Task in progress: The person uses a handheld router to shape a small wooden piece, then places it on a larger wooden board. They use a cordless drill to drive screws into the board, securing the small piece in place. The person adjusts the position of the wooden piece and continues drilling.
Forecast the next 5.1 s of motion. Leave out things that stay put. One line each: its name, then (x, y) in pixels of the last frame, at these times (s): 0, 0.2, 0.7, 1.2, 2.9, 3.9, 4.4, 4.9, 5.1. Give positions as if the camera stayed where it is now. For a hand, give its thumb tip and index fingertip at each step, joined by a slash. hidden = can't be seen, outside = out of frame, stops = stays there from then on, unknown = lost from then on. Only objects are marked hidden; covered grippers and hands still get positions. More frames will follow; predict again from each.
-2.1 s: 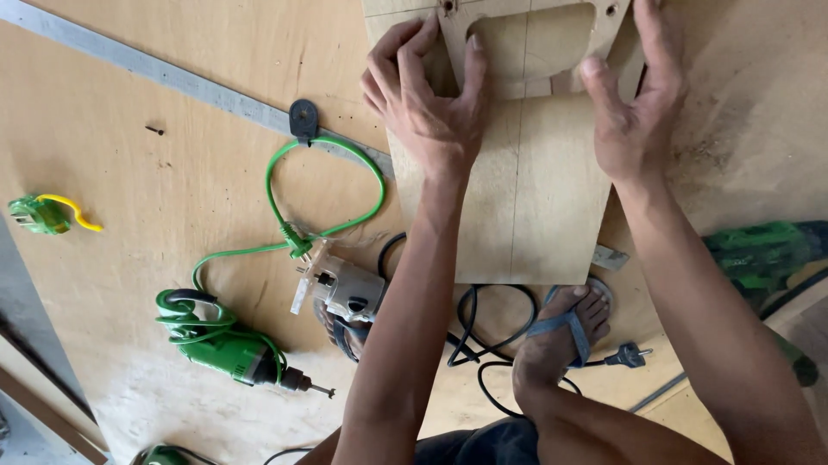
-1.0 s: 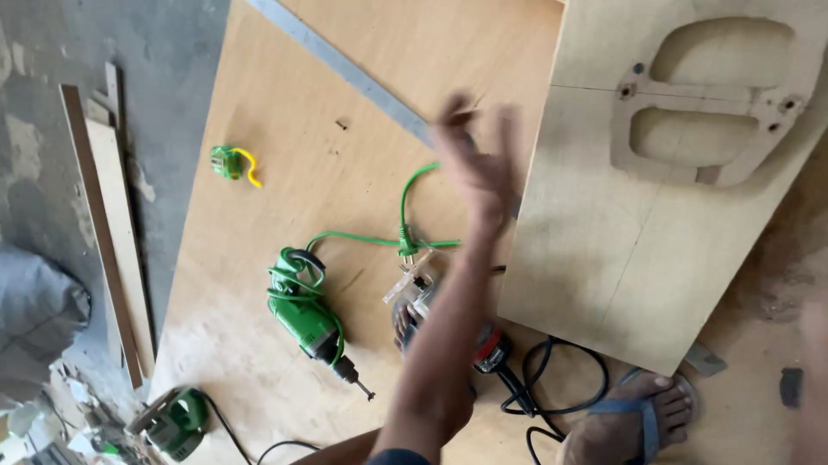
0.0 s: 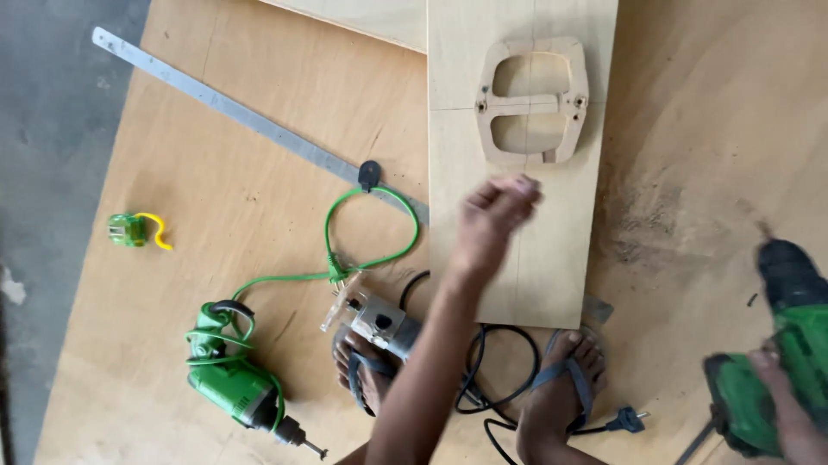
long plywood board with pencil lines: (515, 168) (515, 168) (515, 168) (515, 168) (515, 168) (515, 168) (515, 168) (515, 168) (521, 136)
green and black cordless drill: (783, 342) (753, 377) (720, 360) (747, 189) (686, 144) (680, 170) (706, 177) (737, 184) (728, 213)
small black screw: (476, 198) (581, 208) (572, 228) (591, 98) hidden hidden hidden (584, 105) (584, 105)
left hand: (525, 189)/(526, 193) (564, 211)/(572, 206) (564, 228)/(567, 221) (575, 129)/(607, 99) (568, 122)/(562, 96) (552, 124)/(577, 108) (578, 162)/(577, 86) (516, 115)/(492, 78) (503, 123)/(471, 89)
right hand: (760, 360)/(760, 351) (688, 374)/(707, 340) (660, 355)/(669, 352) (695, 206)/(715, 206) (712, 157)/(659, 135) (710, 178)/(685, 149) unknown

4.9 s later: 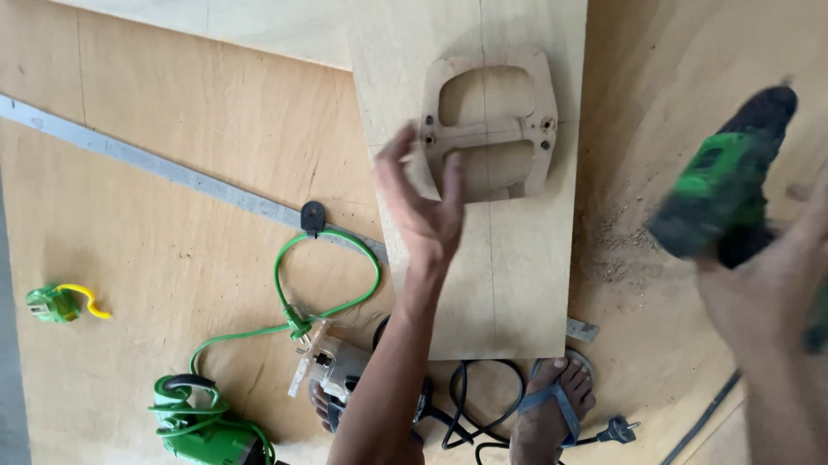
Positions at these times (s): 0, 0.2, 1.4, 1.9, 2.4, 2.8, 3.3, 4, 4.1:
wooden handle template with two cutouts: (489, 129) (489, 129) hidden hidden (547, 191) (496, 256) (540, 206) (331, 164) (343, 150)
long plywood board with pencil lines: (472, 187) (473, 180) hidden hidden (533, 181) (485, 249) (530, 252) (375, 214) (386, 208)
green and black cordless drill: (727, 187) (715, 218) stops
small black screw: (545, 145) (545, 145) hidden hidden (609, 201) (555, 275) (596, 228) hidden hidden
pale plywood panel: (246, 26) (246, 26) (413, 10) outside outside outside stops
small clear plastic bag: hidden hidden (513, 135) hidden hidden hidden hidden (540, 130) (580, 153)
green power cord with plug: (325, 276) (325, 276) (325, 276) (325, 276) (246, 314) stops
left hand: (462, 164)/(424, 126) (449, 166)/(403, 131) outside/(380, 4) (409, 232)/(380, 171) (272, 317)/(247, 283) (377, 256)/(394, 240) (427, 219)/(429, 198) (345, 203)/(346, 209) (338, 198)/(357, 222)
right hand: (707, 248)/(791, 180) (685, 243)/(779, 193) unknown

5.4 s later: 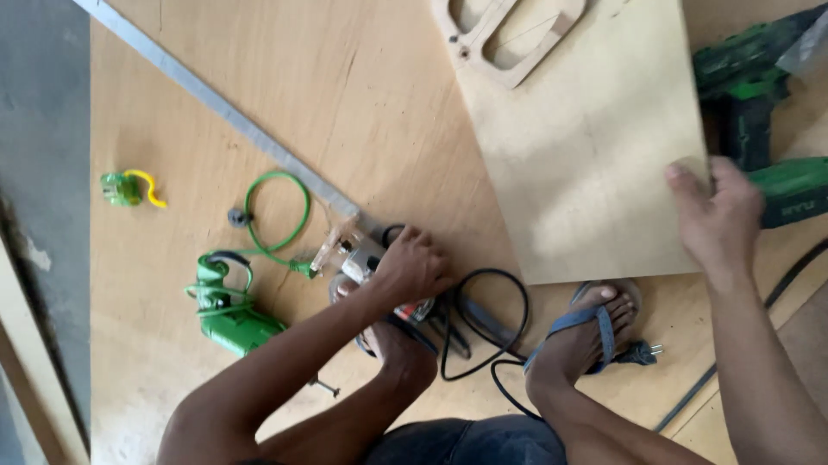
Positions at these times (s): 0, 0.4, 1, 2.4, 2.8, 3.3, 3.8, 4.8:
wooden handle template with two cutouts: (507, 28) (478, 36) (508, 89) (559, 99) (558, 96) (556, 99) (554, 98) (552, 105)
long plywood board with pencil lines: (582, 142) (526, 140) (534, 139) stops
black router power cable: (479, 316) (438, 241) stops
left hand: (455, 274)/(436, 265) (474, 202)/(444, 193) (475, 218)/(449, 225) (531, 119)/(501, 74) (534, 105)/(503, 69) (531, 105)/(499, 70) (533, 109)/(502, 74) (536, 112)/(508, 78)
right hand: (674, 169)/(689, 173) (610, 183)/(641, 189) (628, 230)/(659, 252) (591, 133)/(620, 103) (589, 135)/(617, 106) (588, 137)/(615, 106) (590, 133)/(618, 105) (596, 135)/(620, 109)

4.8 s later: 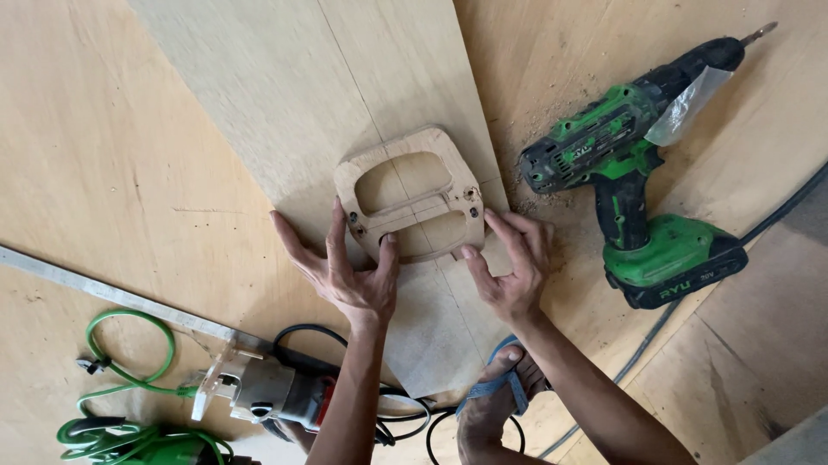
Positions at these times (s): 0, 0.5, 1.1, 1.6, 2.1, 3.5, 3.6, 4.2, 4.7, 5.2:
left hand: (390, 228)/(341, 203) (384, 257)/(314, 228) (373, 278)/(342, 266) (375, 280)/(343, 267) (379, 273)/(346, 262) (398, 261)/(350, 244) (396, 261)/(348, 244) (390, 265)/(345, 248) (391, 269)/(328, 248) (394, 268)/(330, 250)
right hand: (464, 247)/(483, 213) (458, 250)/(477, 221) (440, 256)/(459, 230) (443, 254)/(460, 231) (450, 251)/(460, 227) (457, 245)/(476, 209) (456, 244)/(475, 209) (460, 239)/(473, 206) (420, 271)/(426, 226) (409, 246)/(406, 215)

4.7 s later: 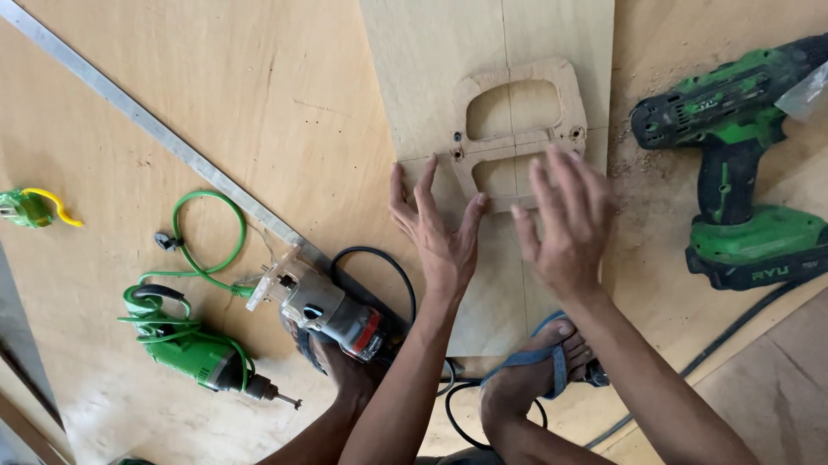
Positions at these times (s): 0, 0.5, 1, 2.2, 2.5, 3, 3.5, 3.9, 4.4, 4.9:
wooden handle template with two cutouts: (517, 139) (517, 132) (514, 146) (509, 155) (507, 154) (505, 151) (502, 147) (500, 146) (488, 159) (488, 147)
green and black cordless drill: (734, 155) (734, 155) (734, 155) (767, 272) (725, 257) (681, 222) (666, 236) (669, 229) (673, 189) (631, 176)
left hand: (490, 194)/(435, 160) (489, 196)/(437, 161) (491, 212)/(512, 151) (499, 219)/(505, 163) (501, 217)/(503, 163) (500, 222)/(503, 164) (495, 224)/(494, 163) (497, 228)/(492, 163) (461, 202)/(414, 168) (466, 189)/(430, 173)
right hand: (519, 201)/(535, 157) (510, 178)/(515, 147) (588, 175)/(594, 144) (717, 289)/(738, 264) (660, 271)/(688, 249) (664, 263)/(701, 234) (670, 274)/(641, 218) (661, 268)/(643, 210) (622, 238)/(632, 224) (584, 225)/(598, 214)

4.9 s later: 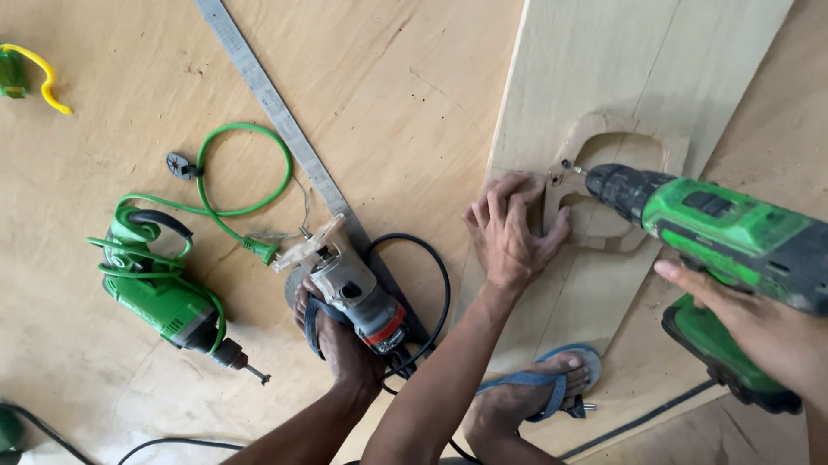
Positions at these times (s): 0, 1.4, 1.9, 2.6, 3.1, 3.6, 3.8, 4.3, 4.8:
wooden handle template with two cutouts: (611, 181) (623, 163) (619, 169) (600, 175) (618, 191) (636, 185) (631, 184) (634, 180) (634, 176)
green and black cordless drill: (724, 245) hidden hidden (667, 251) (787, 293) (811, 307) stops
left hand: (567, 212)/(539, 186) (573, 203)/(549, 193) (578, 210)/(556, 195) (562, 216)/(539, 188) (578, 218)/(540, 173) (629, 248)/(582, 167) (637, 251)/(587, 160) (640, 244)/(582, 156) (611, 241)/(570, 159)

